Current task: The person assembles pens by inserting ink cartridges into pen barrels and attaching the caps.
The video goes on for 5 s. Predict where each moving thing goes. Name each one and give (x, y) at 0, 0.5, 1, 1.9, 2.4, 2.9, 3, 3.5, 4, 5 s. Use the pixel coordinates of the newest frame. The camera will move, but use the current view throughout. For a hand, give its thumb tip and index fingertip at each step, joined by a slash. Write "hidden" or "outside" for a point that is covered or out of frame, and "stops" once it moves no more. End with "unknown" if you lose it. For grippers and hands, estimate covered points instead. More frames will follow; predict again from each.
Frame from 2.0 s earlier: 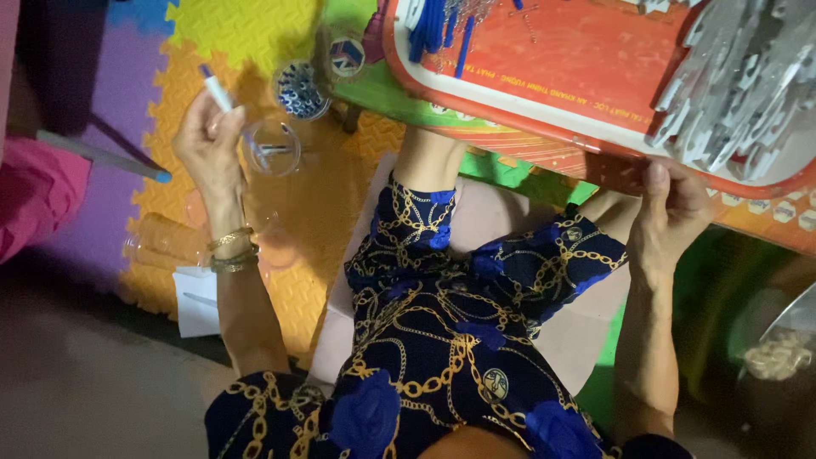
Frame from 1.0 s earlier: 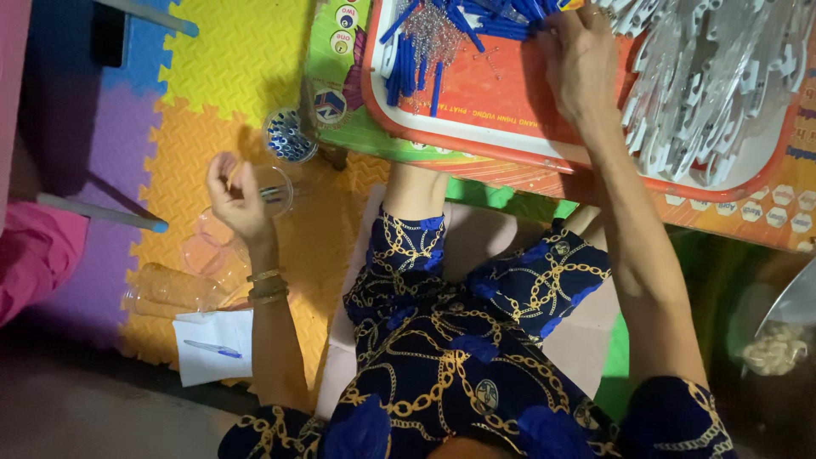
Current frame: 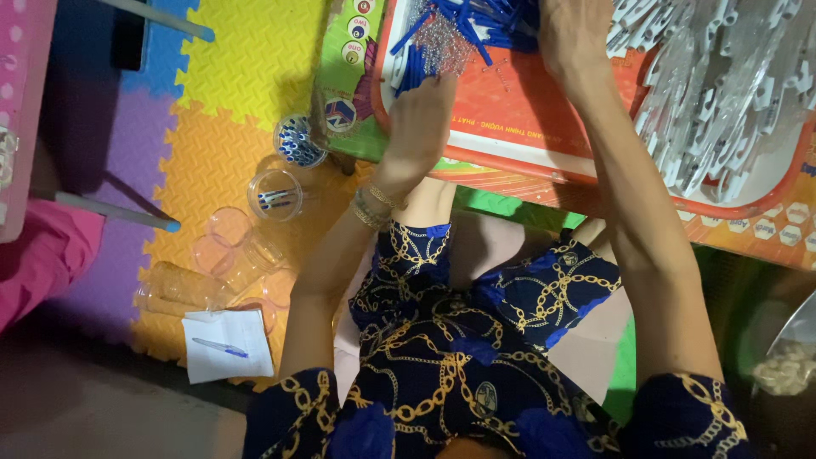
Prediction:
thin blue ink cartridge: hidden (567, 30) (632, 82) (613, 82) (581, 70) (536, 49) (531, 50) (504, 46) (507, 48) (526, 34)
clear pen barrel with white clip: hidden hidden hidden hidden hidden hidden hidden (588, 71) (585, 71) (551, 76)
left hand: (437, 91)/(442, 100) (435, 99)/(444, 98) (498, 74)/(496, 74) (532, 102)/(538, 93) (534, 109)/(537, 98) (533, 103)/(535, 86) (528, 102)/(528, 89) (515, 85)/(517, 80) (517, 85)/(524, 76) (532, 48)/(532, 36)
right hand: (568, 6)/(559, 6) (571, 64)/(569, 71) (601, 95)/(600, 101) (581, 87)/(587, 83) (549, 98)/(560, 94) (625, 22)/(629, 24) (604, 49)/(599, 36) (563, 55)/(577, 45) (595, 66)/(590, 56) (541, 80)/(553, 68)

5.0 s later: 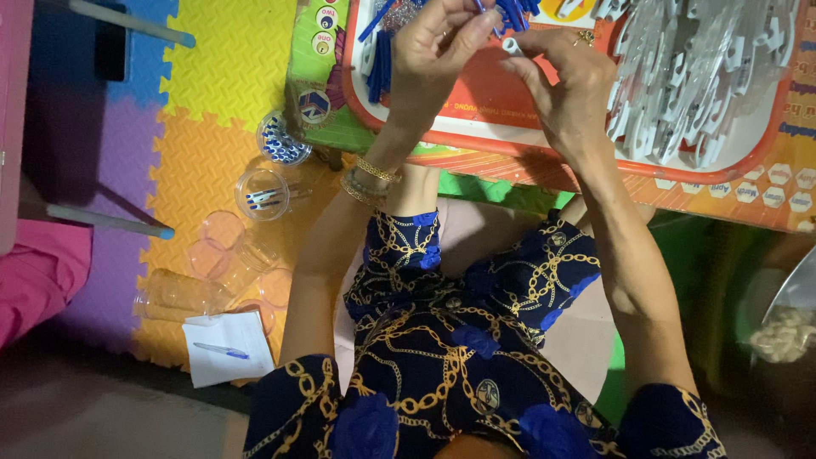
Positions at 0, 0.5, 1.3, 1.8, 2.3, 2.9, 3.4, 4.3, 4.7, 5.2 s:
thin blue ink cartridge: (482, 8) (513, 13) hidden hidden hidden hidden hidden hidden hidden hidden
clear pen barrel with white clip: (514, 50) (523, 44) (469, 49) (452, 38) (469, 59) (492, 77) (508, 103) (501, 124) (496, 131) (495, 132)
blue pen plunger cap: hidden hidden hidden (499, 34) (501, 81) (597, 59) (600, 73) (574, 94) stops
left hand: (489, 21)/(489, 10) (514, 29)/(527, 16) (484, 56)/(480, 5) (457, 50)/(467, 23) (495, 73)/(493, 78) (501, 88)/(513, 81) (509, 106)/(540, 68) (492, 125)/(522, 105) (497, 120)/(511, 152) (493, 121)/(511, 137)
right hand: (504, 55)/(515, 41) (511, 45)/(527, 28) (532, 13)/(524, 17) (519, 49)/(509, 42) (507, 100)/(508, 89) (622, 63)/(625, 48) (628, 68)/(632, 53) (582, 86)/(582, 80) (566, 83)/(586, 73) (579, 75)/(586, 66)

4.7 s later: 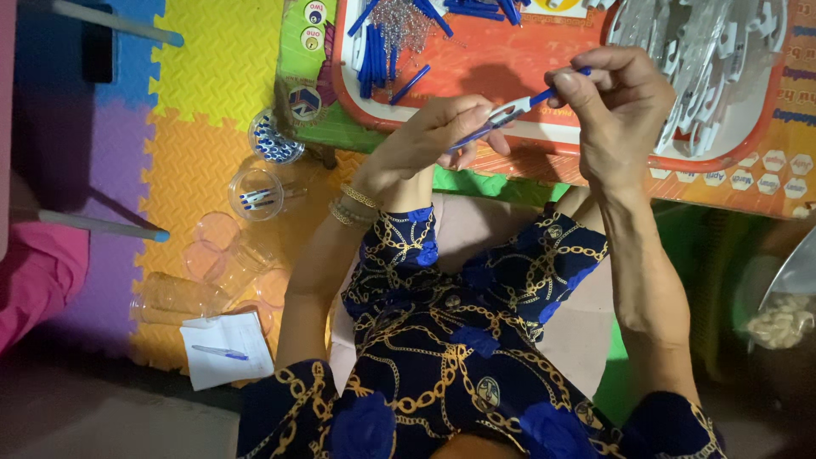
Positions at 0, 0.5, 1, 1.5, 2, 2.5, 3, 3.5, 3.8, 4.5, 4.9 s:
clear pen barrel with white clip: (488, 124) (487, 125) (496, 127) (497, 123) (490, 117) (202, 138) (230, 189) hidden hidden hidden hidden
blue pen plunger cap: (558, 87) (560, 82) (557, 87) (548, 89) (523, 89) (180, 105) (201, 187) hidden hidden hidden hidden
thin blue ink cartridge: hidden hidden hidden hidden hidden hidden hidden hidden hidden (554, 11) (573, 25)
left hand: (489, 113)/(503, 145) (484, 114)/(504, 130) (503, 133)/(515, 142) (500, 136)/(518, 120) (495, 131)/(509, 127) (214, 140)/(203, 128) (226, 184)/(220, 193) (224, 165)/(204, 154) (337, 96)/(345, 76) (448, 82)/(465, 88) (488, 99)/(495, 84)
right hand: (558, 73)/(577, 63) (570, 65)/(577, 55) (563, 72)/(571, 58) (543, 82)/(560, 72) (527, 106)/(528, 88) (572, 92)/(562, 90) (529, 14)/(532, 11) (515, 23)/(518, 17) (542, 36)/(562, 34) (570, 40)/(572, 53) (537, 67)/(537, 57)

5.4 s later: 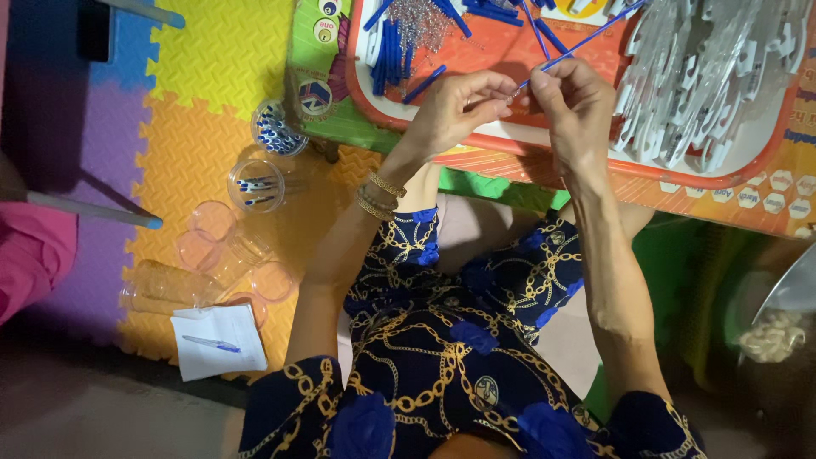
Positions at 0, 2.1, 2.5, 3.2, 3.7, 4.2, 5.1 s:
thin blue ink cartridge: (580, 45) (496, 31) (476, 16) (527, 15) (541, 22) (519, 20) hidden
clear pen barrel with white clip: hidden hidden (558, 53) (544, 71) (537, 73) (508, 73) (463, 65)
blue pen plunger cap: (425, 84) (425, 84) hidden hidden hidden hidden (487, 76)
left hand: (508, 108)/(516, 91) (500, 90)/(498, 85) (501, 63)/(492, 71) (535, 43)/(533, 34) (539, 44)/(546, 27) (517, 53)/(523, 17) (460, 41)/(466, 4)
right hand: (534, 74)/(535, 86) (596, 11)/(614, 26) (571, 39)/(572, 36) (547, 68)/(555, 70) (544, 64)/(548, 68) (526, 64)/(528, 55) (499, 79)/(508, 94)

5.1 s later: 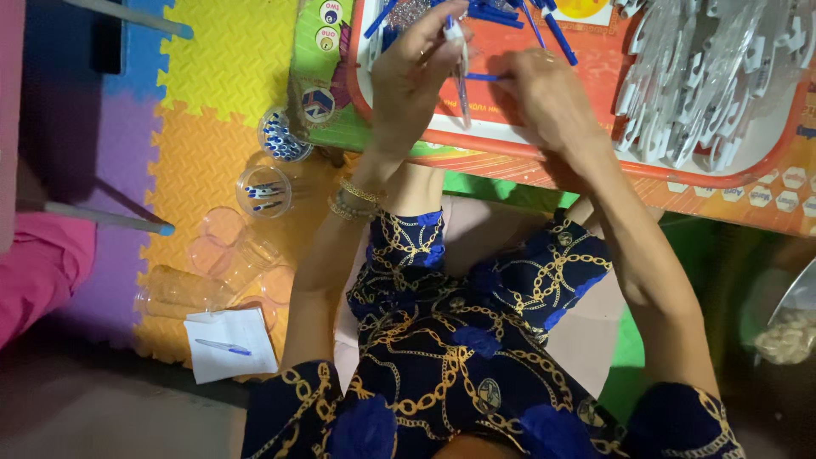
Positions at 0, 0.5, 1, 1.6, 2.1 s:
clear pen barrel with white clip: (460, 69) (492, 67) (498, 58) (544, 73) (548, 88)
blue pen plunger cap: (487, 78) (523, 89) (554, 71) (630, 25) hidden
left hand: (457, 45)/(462, 8) (495, 50)/(504, 9) (510, 40)/(504, 9) (551, 72)/(571, 39) (574, 67)/(601, 48)
right hand: (500, 80)/(509, 95) (531, 98)/(540, 72) (556, 86)/(556, 80) (623, 30)/(595, 34) (655, 12)/(680, 48)

